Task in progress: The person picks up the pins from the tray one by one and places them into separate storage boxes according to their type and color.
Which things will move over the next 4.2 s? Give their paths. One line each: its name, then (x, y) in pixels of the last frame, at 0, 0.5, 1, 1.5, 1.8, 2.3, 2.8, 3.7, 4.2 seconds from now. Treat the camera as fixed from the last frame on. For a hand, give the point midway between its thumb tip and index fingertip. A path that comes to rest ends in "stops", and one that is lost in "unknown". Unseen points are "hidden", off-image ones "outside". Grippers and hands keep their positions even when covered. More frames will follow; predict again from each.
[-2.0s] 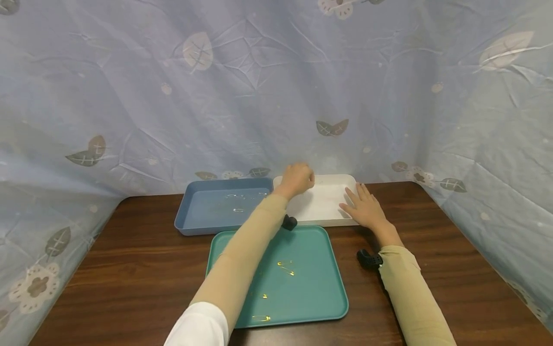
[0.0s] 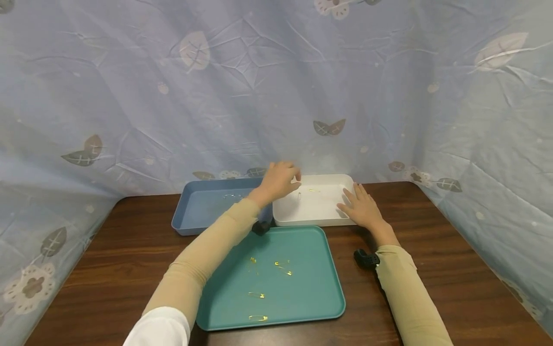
left hand: (298, 183) (283, 190) (265, 210) (251, 232) (251, 246) (250, 262) (244, 266) (243, 267) (252, 254)

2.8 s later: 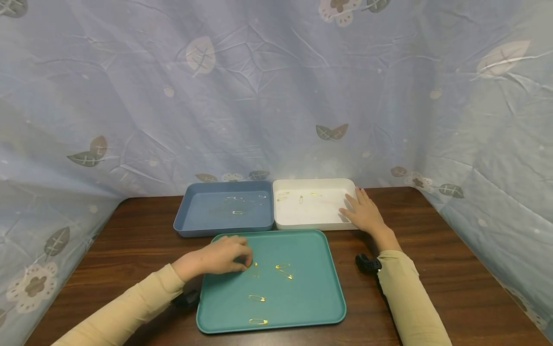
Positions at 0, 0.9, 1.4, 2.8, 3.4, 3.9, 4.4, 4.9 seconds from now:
gold safety pin: (253, 269) (253, 270) (258, 258) (292, 212) (310, 202) (315, 200) stops
left hand: (245, 268) (244, 269) (254, 257) (290, 214) (306, 202) (311, 198) (314, 197) (314, 195)

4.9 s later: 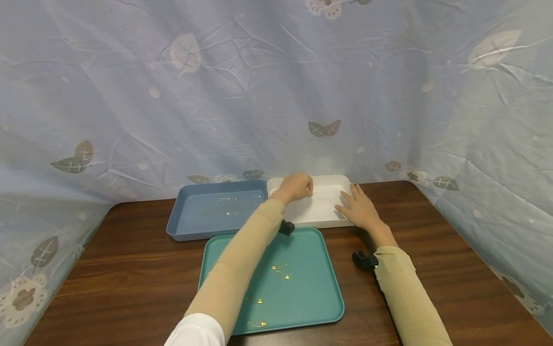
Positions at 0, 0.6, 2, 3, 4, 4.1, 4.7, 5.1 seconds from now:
gold safety pin: (254, 271) (254, 271) (254, 271) (254, 271) (255, 269) (256, 267) (259, 254) (262, 238)
left hand: (309, 193) (310, 194) (279, 221) (255, 258) (249, 267) (249, 267) (254, 252) (257, 238)

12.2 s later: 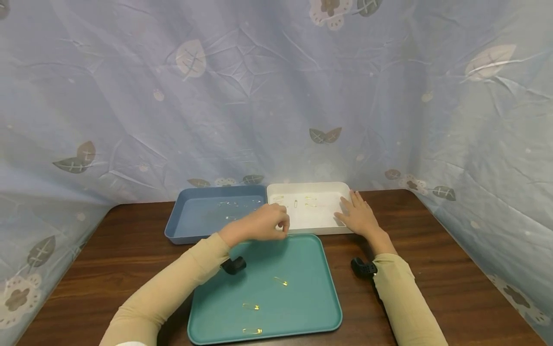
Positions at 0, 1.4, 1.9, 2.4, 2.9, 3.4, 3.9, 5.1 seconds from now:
gold safety pin: (288, 234) hidden hidden hidden hidden hidden (322, 205) (322, 205)
left hand: (283, 233) (316, 195) (319, 194) (322, 195) (322, 197) (323, 206) (313, 224) (282, 261)

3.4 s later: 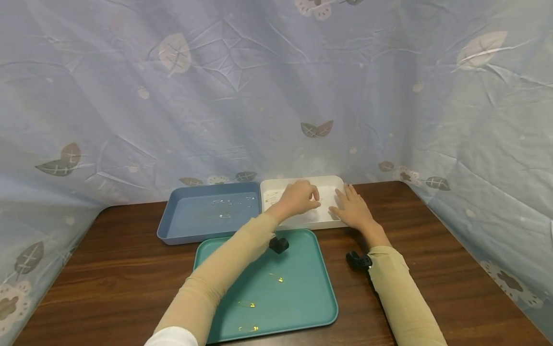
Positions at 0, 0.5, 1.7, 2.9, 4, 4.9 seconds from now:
gold safety pin: (276, 278) (276, 278) (276, 278) (277, 279) (279, 242) (281, 210)
left hand: (317, 201) (307, 220) (276, 258) (268, 276) (272, 242) (273, 211)

